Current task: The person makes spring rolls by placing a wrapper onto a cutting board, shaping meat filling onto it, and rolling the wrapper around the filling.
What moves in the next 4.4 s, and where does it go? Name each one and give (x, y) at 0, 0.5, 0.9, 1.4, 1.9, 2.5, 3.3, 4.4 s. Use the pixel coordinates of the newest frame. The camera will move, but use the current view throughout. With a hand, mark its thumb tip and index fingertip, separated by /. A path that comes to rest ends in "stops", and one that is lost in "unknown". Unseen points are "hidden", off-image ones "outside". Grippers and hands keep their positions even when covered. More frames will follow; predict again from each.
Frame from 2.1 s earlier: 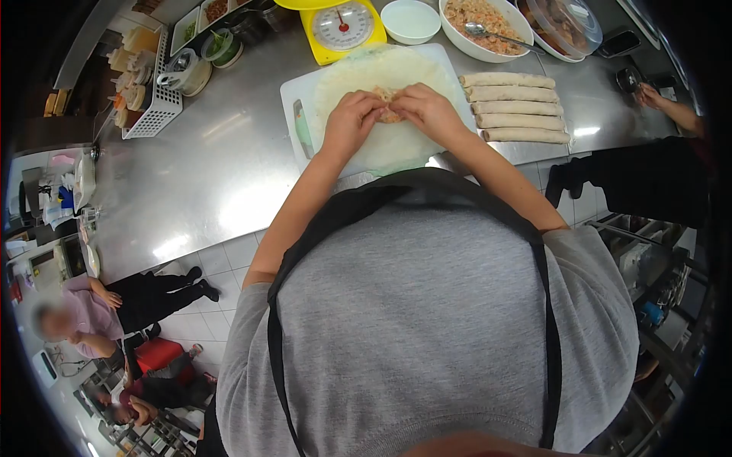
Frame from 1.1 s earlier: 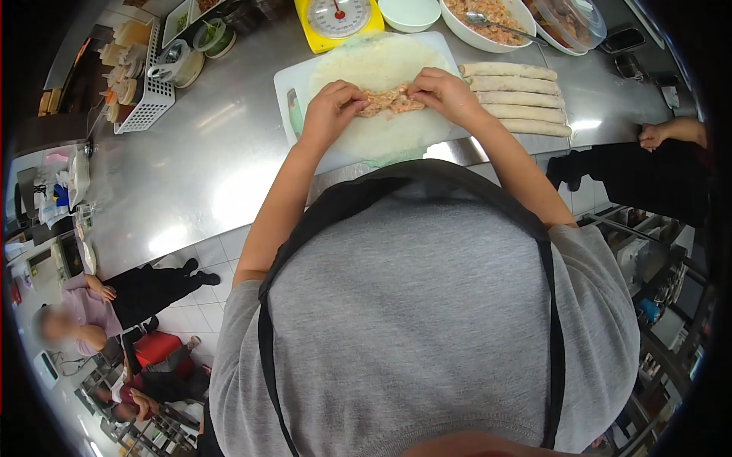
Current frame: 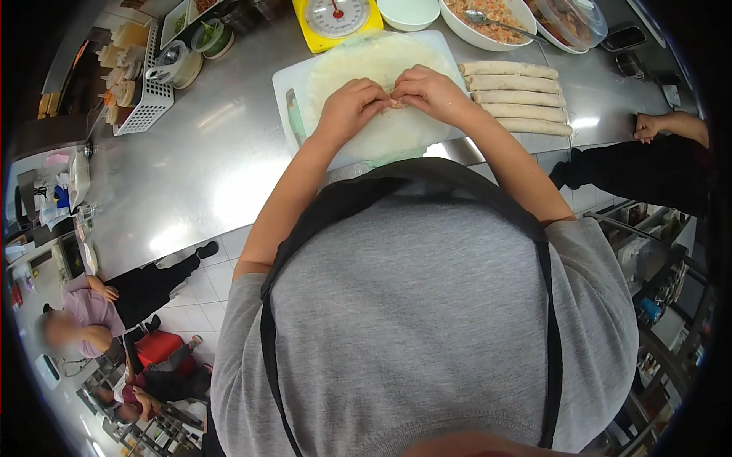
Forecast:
left hand: (384, 106)/(384, 93) (353, 108)/(351, 102) (378, 106)/(365, 64) (413, 105)/(413, 57) (424, 100)/(422, 81) (421, 95)/(412, 58) (398, 104)/(396, 63) (346, 117)/(336, 83)
right hand: (405, 99)/(397, 94) (424, 93)/(422, 89) (414, 100)/(408, 75) (433, 98)/(425, 76) (439, 92)/(436, 81) (429, 93)/(426, 82) (438, 95)/(431, 81) (360, 112)/(353, 96)

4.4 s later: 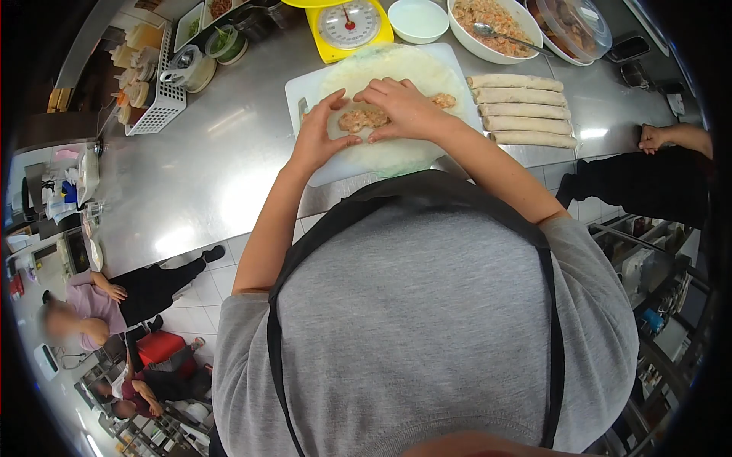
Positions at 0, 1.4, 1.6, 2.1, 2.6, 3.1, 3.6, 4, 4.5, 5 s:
orange minced meat filling: (387, 113) (386, 114) (387, 115) (393, 112) (393, 112) (399, 113) (404, 109) (401, 110) (390, 113) (387, 115)
left hand: (356, 127)/(348, 94) (354, 127)/(348, 99) (364, 126)/(356, 93) (387, 119)/(376, 76) (389, 121)/(380, 77) (416, 113)/(413, 72) (428, 110)/(424, 62) (418, 117)/(413, 67) (371, 133)/(353, 86) (375, 123)/(364, 82)
right hand: (371, 123)/(364, 108) (387, 117)/(385, 110) (375, 122)/(373, 115) (414, 113)/(408, 96) (400, 117)/(395, 97) (428, 106)/(426, 96) (439, 105)/(438, 91) (446, 108)/(438, 94) (423, 106)/(419, 95) (393, 118)/(390, 112)

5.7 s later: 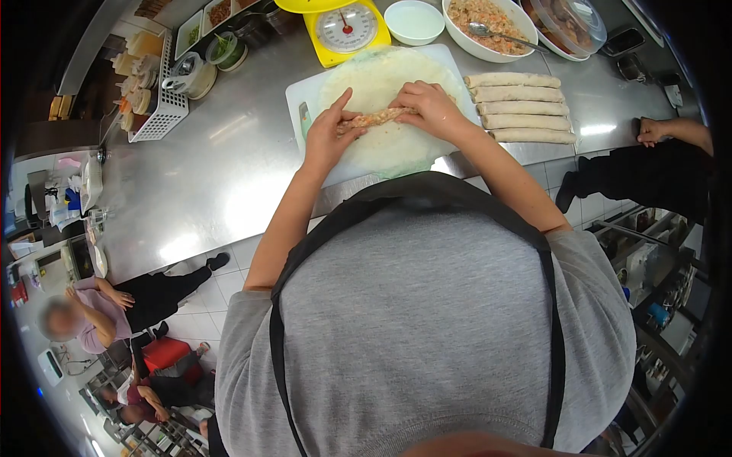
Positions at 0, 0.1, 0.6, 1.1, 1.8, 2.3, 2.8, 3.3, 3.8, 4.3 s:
left hand: (366, 131)/(350, 86) (361, 131)/(346, 88) (355, 134)/(334, 88) (357, 133)/(340, 93) (358, 132)/(341, 90) (419, 114)/(422, 79) (426, 114)/(421, 69) (376, 126)/(368, 85) (358, 132)/(344, 95) (357, 134)/(343, 96)
right hand: (399, 119)/(394, 105) (400, 120)/(395, 105) (380, 120)/(374, 101) (427, 113)/(422, 98) (414, 116)/(409, 99) (437, 112)/(432, 91) (435, 105)/(434, 92) (443, 108)/(439, 94) (399, 120)/(395, 103) (449, 110)/(442, 94)

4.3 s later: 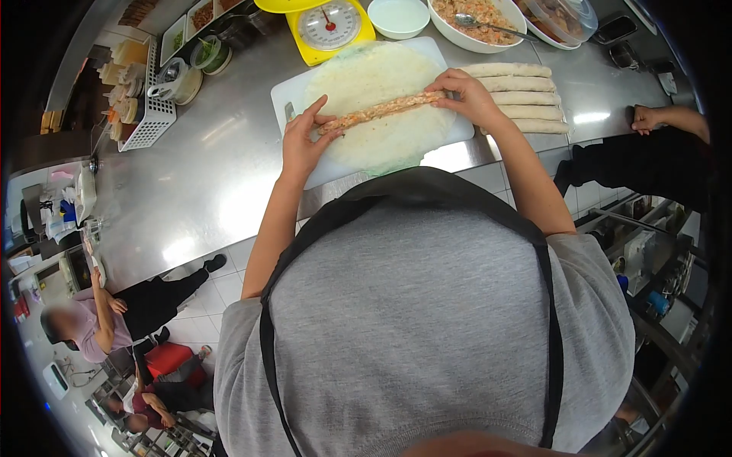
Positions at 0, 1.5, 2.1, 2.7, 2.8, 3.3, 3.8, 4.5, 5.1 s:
left hand: (343, 132)/(327, 95) (413, 112)/(405, 66) (381, 117)/(384, 80) (333, 129)/(329, 105) (331, 127)/(325, 103) (276, 135)/(257, 121) (317, 136)/(312, 124) (331, 138)/(321, 118) (334, 144)/(323, 115)
right hand: (437, 103)/(428, 88) (439, 103)/(430, 89) (432, 105)/(424, 86) (350, 122)/(350, 115) (349, 121)/(348, 114) (320, 112)/(300, 110) (329, 123)/(318, 109) (332, 127)/(309, 104) (322, 95)/(319, 95)

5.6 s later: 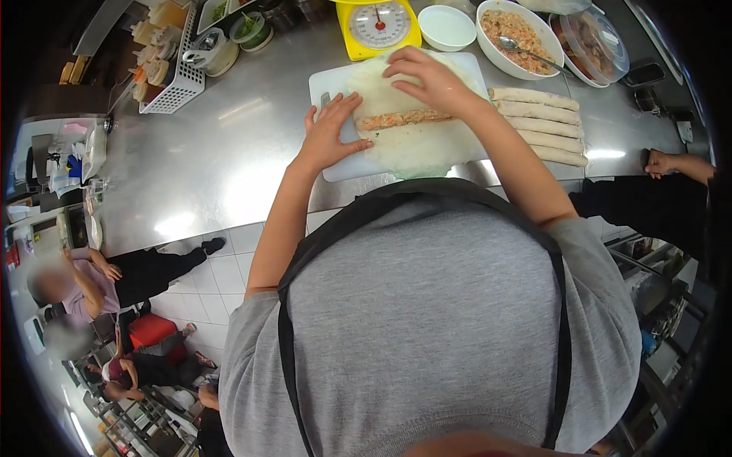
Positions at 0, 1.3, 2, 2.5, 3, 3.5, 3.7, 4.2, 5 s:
round pale spring roll wrapper: (414, 113) (419, 112) (417, 110) (418, 111) (416, 110) (416, 113) (414, 111) (412, 94) (411, 89)
left hand: (367, 139)/(359, 103) (475, 88)/(480, 85) (455, 100)/(476, 96) (449, 94)/(473, 98) (449, 100)/(473, 99) (369, 160)/(372, 145) (369, 152)/(369, 143) (363, 103)/(359, 102) (357, 89)/(349, 78)
right hand: (397, 85)/(389, 76) (485, 120)/(494, 102) (477, 135)/(478, 127) (480, 138)/(480, 127) (483, 140)/(480, 131) (479, 138)/(479, 132) (480, 125)/(480, 120) (467, 83)/(470, 82) (466, 77)/(469, 70)

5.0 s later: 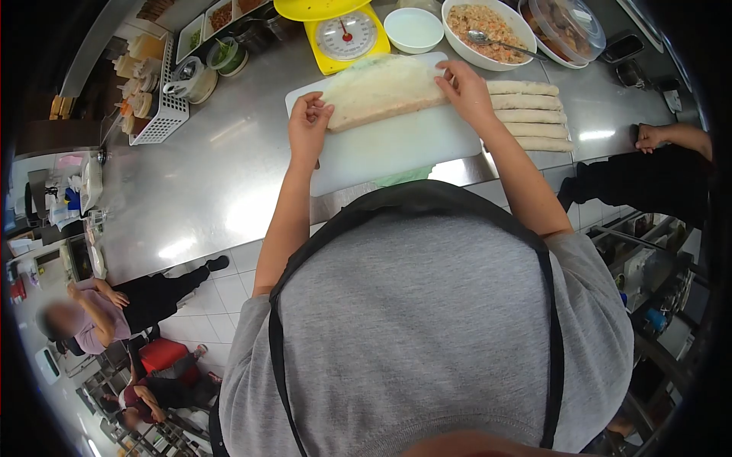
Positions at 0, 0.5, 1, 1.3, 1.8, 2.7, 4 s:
round pale spring roll wrapper: (384, 96) (383, 95) (387, 94) (385, 95) (387, 94) (385, 102) (385, 113)
left hand: (331, 103)/(322, 93) (363, 127)/(359, 103) (368, 127)/(362, 94) (403, 118)/(404, 80) (411, 118)/(412, 74) (353, 136)/(354, 96) (339, 157)/(317, 122)
right hand: (437, 77)/(439, 69) (381, 130)/(371, 107) (432, 109)/(427, 85) (417, 121)/(410, 99) (436, 110)/(430, 87) (430, 116)/(427, 101) (390, 50)/(404, 30)

